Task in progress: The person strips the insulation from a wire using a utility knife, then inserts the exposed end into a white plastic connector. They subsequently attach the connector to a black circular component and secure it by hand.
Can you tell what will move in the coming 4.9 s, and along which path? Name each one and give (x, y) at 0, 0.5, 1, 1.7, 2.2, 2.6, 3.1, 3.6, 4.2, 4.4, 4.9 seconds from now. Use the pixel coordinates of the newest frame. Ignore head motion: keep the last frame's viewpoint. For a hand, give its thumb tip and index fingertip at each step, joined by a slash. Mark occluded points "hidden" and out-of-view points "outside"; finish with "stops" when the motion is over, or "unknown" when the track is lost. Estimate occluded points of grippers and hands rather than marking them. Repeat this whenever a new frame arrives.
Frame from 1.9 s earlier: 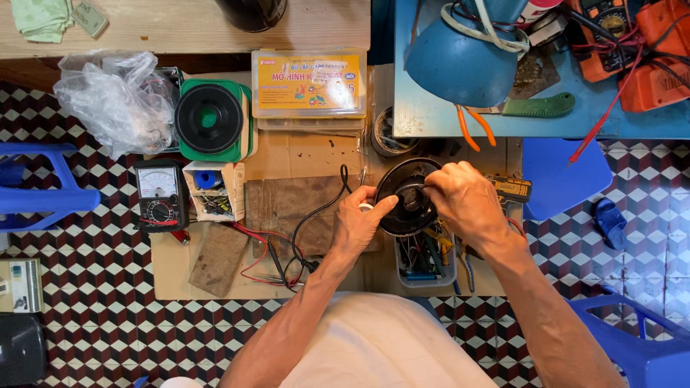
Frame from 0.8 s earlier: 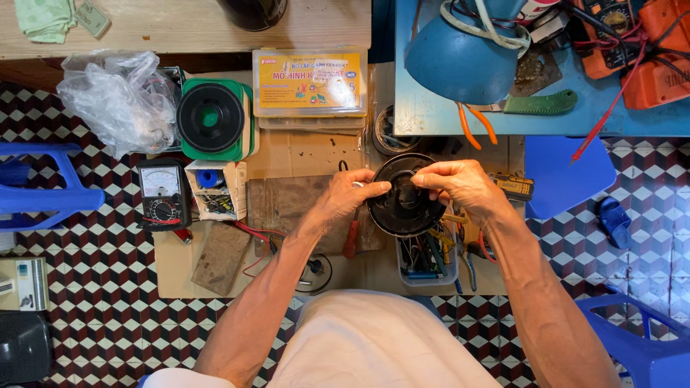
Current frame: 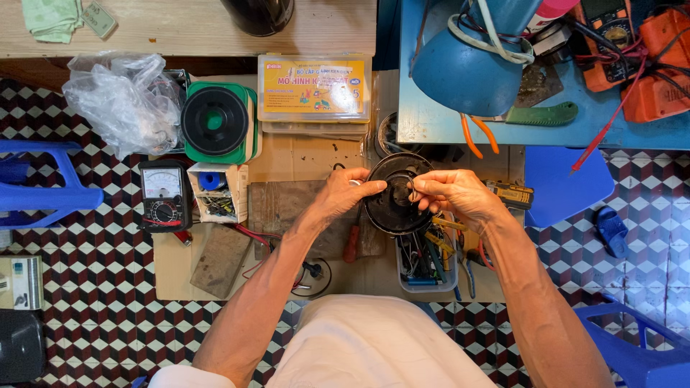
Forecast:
black round kettle base: (401, 193) (403, 194) (402, 194) (411, 193) (400, 172) (397, 172) (402, 180) (416, 169) (414, 170) (415, 173) (411, 168)
white round plastic connector: (356, 182) (358, 183) (357, 183) (373, 178) (386, 204) (376, 198) (379, 170) (396, 151) (400, 147) (406, 147) (409, 143)
black power cord: (339, 167) (341, 167) (338, 167) (342, 166) (324, 207) (321, 212) (367, 210) (376, 196) (323, 213) (325, 208) (325, 203)
left hand: (381, 185)/(379, 181) (384, 187)/(381, 183) (383, 188)/(379, 184) (398, 185)/(395, 183) (408, 193)/(409, 198) (401, 194)/(397, 192) (406, 170)/(405, 170) (386, 133)/(402, 136) (388, 133)/(403, 131) (395, 136)/(408, 133) (402, 138)/(408, 133)
right hand: (419, 182)/(413, 188) (419, 191)/(416, 193) (416, 189)/(413, 190) (435, 188)/(427, 179) (425, 186)/(424, 179) (421, 194)/(417, 178) (426, 193)/(418, 191) (430, 166)/(425, 165) (429, 167)/(426, 159) (431, 162)/(426, 156) (432, 156)/(428, 154)

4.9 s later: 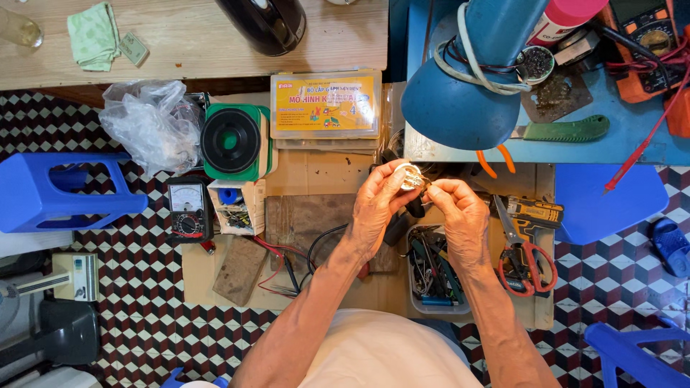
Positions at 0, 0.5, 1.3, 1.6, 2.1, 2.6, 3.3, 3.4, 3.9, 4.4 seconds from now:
black round kettle base: (411, 200) (399, 169) (404, 174) (404, 175) (403, 177) (401, 176) (403, 180) (404, 180) stops
white round plastic connector: (408, 177) (403, 185) (398, 189) (396, 191) (382, 197) (380, 201) (386, 206) stops
black power cord: (322, 235) (324, 237) (324, 239) (324, 239) (323, 237) (374, 172) (374, 173) (376, 173) (374, 174) (322, 238)
left hand: (398, 173)/(408, 165) (395, 179)/(405, 180) (390, 184)/(411, 186) (387, 183)/(411, 188) (404, 193)/(409, 187) (406, 196)/(408, 206) (408, 207)/(402, 206) (410, 210)/(407, 217) (411, 211)/(405, 206) (412, 213)/(409, 203)
right hand: (433, 190)/(429, 186) (432, 188)/(428, 186) (428, 190)/(427, 185) (428, 190)/(425, 186) (427, 192)/(425, 190) (418, 205)/(420, 198) (417, 209)/(420, 204) (421, 209)/(422, 203) (427, 208)/(427, 204) (430, 202)/(431, 202)

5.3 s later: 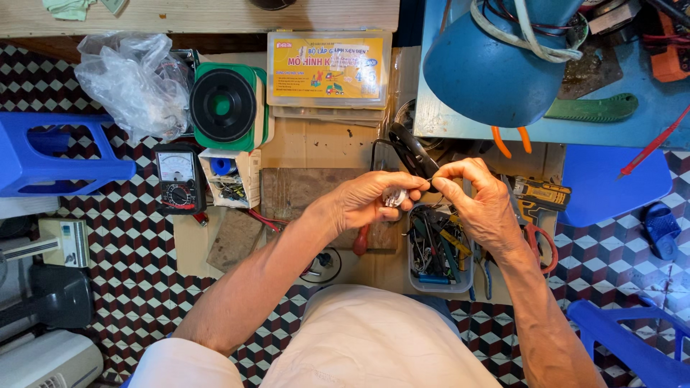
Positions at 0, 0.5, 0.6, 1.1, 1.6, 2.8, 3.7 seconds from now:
black round kettle base: (414, 154) (415, 153) (415, 154) (415, 155) (413, 154) (444, 173) (434, 164)
white round plastic connector: (395, 196) (400, 181) (406, 184) (394, 181) (393, 200) hidden (427, 134)
black power cord: (376, 145) (320, 212) (320, 212) (377, 145) (376, 144) (334, 278) (320, 212)
left hand: (419, 179)/(424, 188) (422, 183)/(416, 182) (420, 184)/(414, 179) (420, 190)/(418, 194) (414, 180)/(422, 191) (443, 167)/(429, 160) (418, 131)/(434, 114)
right hand: (437, 184)/(440, 179) (440, 181)/(441, 177) (440, 180)/(440, 177) (439, 184)/(440, 180) (438, 186)/(439, 180) (460, 167)/(454, 165) (452, 147)/(452, 142)

